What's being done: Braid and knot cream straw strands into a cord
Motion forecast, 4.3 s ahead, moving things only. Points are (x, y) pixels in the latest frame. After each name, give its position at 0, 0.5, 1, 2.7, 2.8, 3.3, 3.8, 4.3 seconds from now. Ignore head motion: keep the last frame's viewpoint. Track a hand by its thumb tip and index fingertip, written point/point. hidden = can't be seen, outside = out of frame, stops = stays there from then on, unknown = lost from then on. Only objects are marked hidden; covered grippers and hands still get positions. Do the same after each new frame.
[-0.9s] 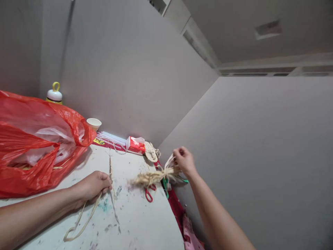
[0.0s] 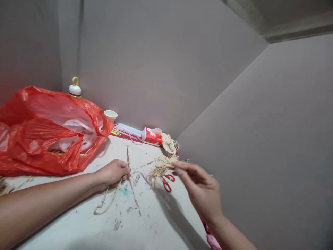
single cream straw strand: (148, 164) (149, 204) (148, 202) hidden hidden (144, 207) (141, 208) (139, 207)
right hand: (177, 170)/(175, 168) (163, 247)/(157, 232) (159, 226)/(151, 230) unknown

